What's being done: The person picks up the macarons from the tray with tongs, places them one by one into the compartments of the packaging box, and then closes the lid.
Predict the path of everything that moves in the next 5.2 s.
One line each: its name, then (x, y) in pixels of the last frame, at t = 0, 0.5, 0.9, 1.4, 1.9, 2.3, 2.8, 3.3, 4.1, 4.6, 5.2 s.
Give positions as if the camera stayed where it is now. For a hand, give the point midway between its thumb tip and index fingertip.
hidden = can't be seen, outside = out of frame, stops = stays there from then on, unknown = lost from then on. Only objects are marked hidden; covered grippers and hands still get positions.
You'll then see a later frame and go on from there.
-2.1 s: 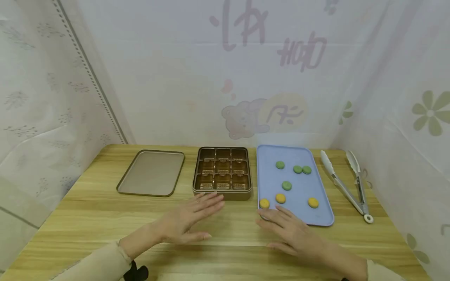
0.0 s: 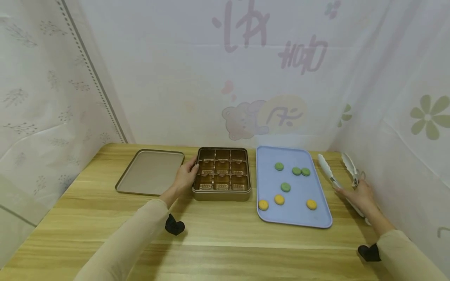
white-tipped metal tongs: (346, 184) (350, 181) (344, 182) (342, 196) (346, 210) (346, 213) (345, 212) (339, 206) (275, 182) (267, 182) (267, 182)
yellow macaron: (311, 205) (311, 205) (311, 205) (311, 205) (311, 205) (311, 205) (312, 204) (305, 194) (247, 176) (239, 179) (238, 187)
right hand: (344, 186) (345, 186) (345, 189) (346, 205) (357, 218) (357, 220) (356, 220) (349, 213) (283, 189) (273, 187) (272, 188)

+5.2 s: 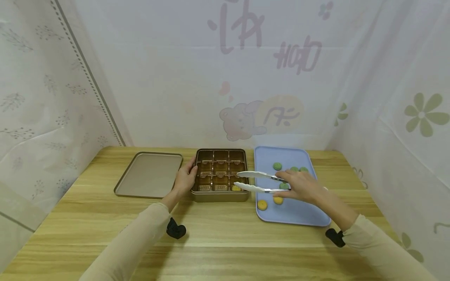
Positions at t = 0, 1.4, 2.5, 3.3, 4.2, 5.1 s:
white-tipped metal tongs: (266, 182) (310, 204) (308, 207) (308, 206) (273, 186) (247, 183)
yellow macaron: (278, 201) (278, 201) (278, 201) (278, 198) (244, 179) (220, 180)
right hand: (270, 188) (316, 210) (315, 213) (314, 213) (279, 193) (253, 188)

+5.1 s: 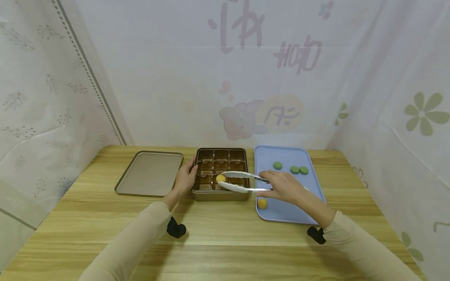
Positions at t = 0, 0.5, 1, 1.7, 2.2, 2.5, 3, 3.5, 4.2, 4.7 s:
white-tipped metal tongs: (247, 182) (248, 182) (253, 184) (292, 196) (300, 206) (296, 209) (294, 210) (293, 209) (286, 191) (249, 182)
yellow macaron: (262, 204) (262, 204) (262, 204) (262, 204) (262, 204) (262, 204) (263, 203) (263, 202) (256, 180) (218, 177)
right hand: (253, 188) (253, 187) (257, 189) (295, 204) (304, 214) (300, 215) (299, 216) (297, 216) (291, 197) (253, 187)

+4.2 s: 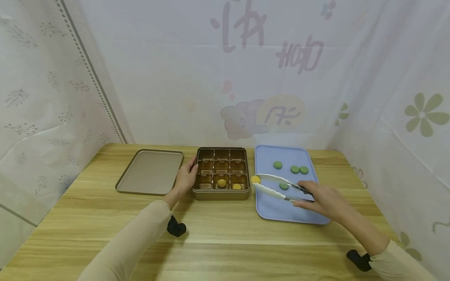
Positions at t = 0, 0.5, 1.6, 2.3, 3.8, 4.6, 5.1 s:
white-tipped metal tongs: (286, 190) (249, 181) (229, 182) (229, 181) (310, 190) (310, 197) (310, 197)
yellow macaron: (256, 180) (219, 176) (203, 179) (205, 187) stops
right hand: (291, 197) (253, 187) (234, 185) (232, 186) (313, 200) (316, 206) (316, 205)

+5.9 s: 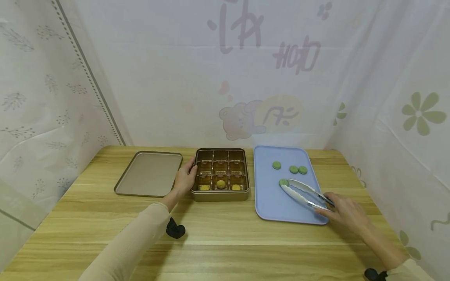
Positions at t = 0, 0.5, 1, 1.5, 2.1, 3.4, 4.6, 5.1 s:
white-tipped metal tongs: (309, 197) (307, 192) (295, 182) (269, 172) (262, 171) (269, 172) (327, 180) (327, 181)
green macaron: (283, 183) (283, 179) (268, 168) (243, 161) (236, 162) (237, 174) stops
right hand: (315, 205) (313, 201) (299, 193) (273, 181) (266, 179) (272, 180) (330, 192) (332, 192)

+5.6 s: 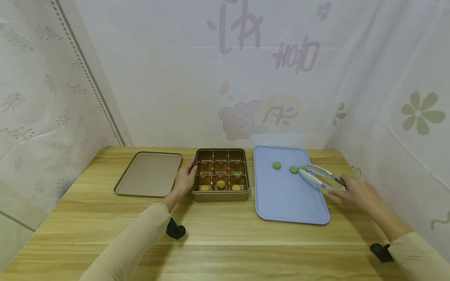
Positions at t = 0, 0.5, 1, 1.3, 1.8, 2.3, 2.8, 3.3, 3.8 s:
white-tipped metal tongs: (326, 180) (325, 178) (324, 177) (324, 177) (324, 178) (326, 178) (328, 176) (311, 169) (280, 166)
green macaron: (304, 169) (304, 169) (304, 169) (304, 169) (304, 168) (306, 168) (306, 164) (290, 158) (258, 155)
right hand: (332, 190) (331, 188) (330, 186) (330, 187) (330, 189) (331, 188) (332, 187) (316, 180) (283, 175)

